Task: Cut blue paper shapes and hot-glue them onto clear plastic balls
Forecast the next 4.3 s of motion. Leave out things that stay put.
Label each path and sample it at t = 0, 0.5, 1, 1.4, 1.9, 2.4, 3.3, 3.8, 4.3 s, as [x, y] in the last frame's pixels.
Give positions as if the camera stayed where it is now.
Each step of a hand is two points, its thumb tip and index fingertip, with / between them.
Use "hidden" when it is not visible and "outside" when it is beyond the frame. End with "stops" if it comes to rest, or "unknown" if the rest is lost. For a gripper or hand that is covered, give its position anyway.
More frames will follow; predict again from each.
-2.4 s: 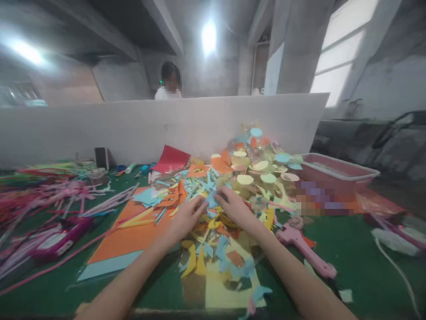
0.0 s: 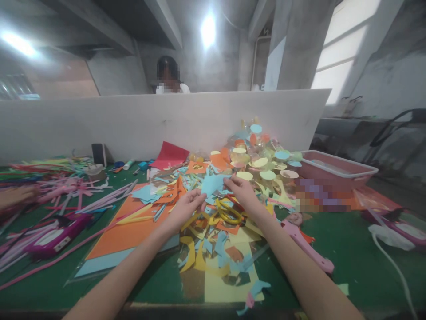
light blue paper piece: [212, 186] [213, 188] [210, 190] [208, 194] [205, 192] [205, 187] [208, 191] [211, 194] [211, 196]
left hand: [208, 193]/[203, 206] [208, 197]/[204, 205] [208, 195]/[204, 202] [203, 193]/[201, 200] [200, 190]/[198, 198] [203, 196]/[200, 194] [206, 196]/[203, 201] [209, 198]/[206, 204] [212, 201]/[208, 204]
right hand: [221, 179]/[224, 190] [233, 173]/[233, 182] [215, 188]/[219, 198] [216, 190]/[218, 199] [212, 202]/[205, 196] [213, 195]/[209, 198] [211, 195]/[213, 196] [214, 190]/[217, 196] [214, 190]/[216, 197]

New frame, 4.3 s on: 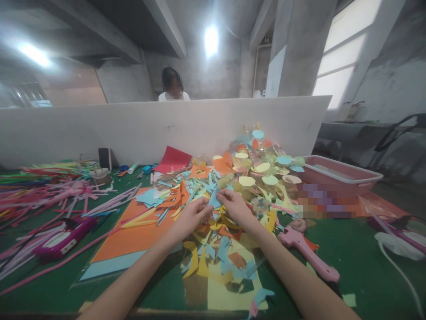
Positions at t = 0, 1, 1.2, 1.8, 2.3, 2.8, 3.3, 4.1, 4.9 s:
light blue paper piece: [214, 200] [212, 194] [211, 193] [208, 190] [211, 192] [210, 191] [211, 191] [210, 194] [200, 188]
left hand: [215, 206]/[211, 209] [212, 202]/[207, 211] [212, 202]/[208, 211] [209, 199]/[206, 209] [212, 198]/[208, 207] [210, 200]/[207, 209] [212, 200]/[208, 210] [212, 202]/[206, 211] [203, 197]/[197, 203]
right hand: [217, 194]/[219, 201] [208, 204]/[213, 207] [210, 202]/[215, 207] [212, 200]/[215, 195] [213, 199]/[219, 201] [207, 205]/[211, 192] [210, 200]/[216, 206] [212, 198]/[214, 209] [227, 212]/[236, 208]

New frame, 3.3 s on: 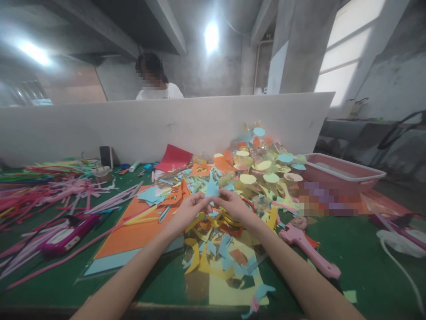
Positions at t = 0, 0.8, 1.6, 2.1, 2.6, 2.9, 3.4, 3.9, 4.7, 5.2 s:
light blue paper piece: [212, 188] [211, 192] [201, 186] [191, 180] [188, 179] [187, 179] [188, 179] [189, 179] [195, 183] [197, 185]
yellow-handled scissors: [224, 214] [224, 214] [224, 214] [222, 205] [223, 201] [217, 204] [214, 208] stops
left hand: [213, 198]/[209, 207] [212, 199]/[207, 209] [204, 195]/[198, 200] [196, 189]/[191, 194] [193, 187]/[191, 190] [195, 186]/[190, 190] [195, 187]/[192, 192] [196, 187]/[192, 192] [201, 192]/[196, 198] [203, 193]/[198, 202]
right hand: [211, 198]/[217, 203] [213, 195]/[215, 206] [228, 210]/[236, 205] [228, 205]/[233, 205] [212, 198]/[219, 199] [207, 206]/[216, 209] [206, 212]/[214, 214] stops

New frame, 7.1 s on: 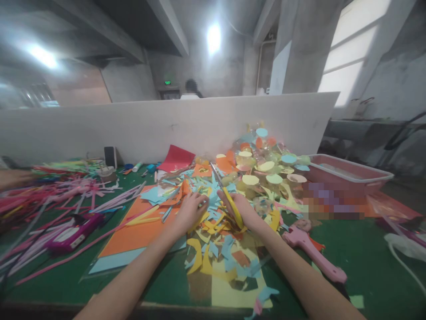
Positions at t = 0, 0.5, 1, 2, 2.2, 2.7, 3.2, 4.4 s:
light blue paper piece: [205, 202] [203, 187] [207, 187] [210, 198] [211, 203] [215, 204] [215, 202] [210, 206]
yellow-handled scissors: [227, 196] [227, 195] [225, 204] hidden hidden hidden hidden hidden
left hand: [207, 203]/[208, 204] [201, 192]/[199, 189] [204, 193]/[202, 187] [207, 195]/[208, 193] [207, 196]/[206, 198] [212, 204]/[211, 207] [213, 207]/[215, 201] [201, 197]/[206, 195]
right hand: [216, 195]/[231, 207] [217, 195]/[230, 207] [226, 204]/[230, 207] [213, 206]/[223, 215] [215, 200]/[223, 208] [219, 196]/[222, 203] [218, 196]/[217, 203] [216, 199]/[221, 212]

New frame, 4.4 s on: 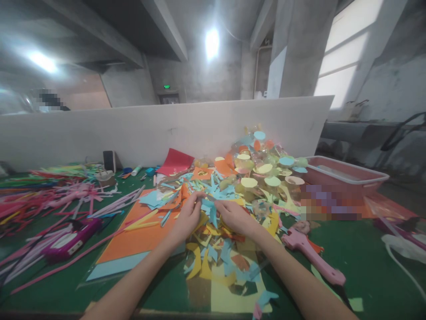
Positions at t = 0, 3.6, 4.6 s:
light blue paper piece: [209, 210] [241, 174] [226, 193]
left hand: [200, 200]/[206, 199] [242, 190]/[241, 190] [208, 185]/[205, 186]
right hand: [215, 202]/[220, 216] [247, 176]/[240, 177] [230, 193]/[231, 194]

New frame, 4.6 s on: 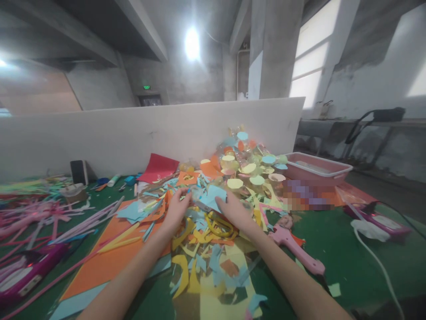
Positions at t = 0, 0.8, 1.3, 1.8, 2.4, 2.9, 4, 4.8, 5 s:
light blue paper piece: [213, 197] [225, 201] stops
pink hot glue gun: [291, 244] [291, 244] [290, 240] [321, 235] [285, 239] [284, 236] [285, 236] stops
clear plastic ball: hidden hidden [225, 224] [229, 228] [230, 232] [229, 232] [228, 234] [237, 240] [242, 239]
left hand: [194, 192]/[191, 192] [203, 195]/[199, 197] [225, 213]/[216, 218] [227, 218]/[220, 225] [231, 222]/[223, 230] [231, 222]/[223, 230] [231, 222]/[225, 227] [229, 226]/[228, 226] [228, 236]/[231, 225]
right hand: [217, 197]/[218, 199] [285, 234]/[291, 235] [298, 249]/[296, 245] [310, 242]/[314, 254] [275, 248]/[287, 271] [273, 249]/[285, 263] [275, 248]/[288, 267] [274, 246]/[286, 266] [277, 246]/[285, 264]

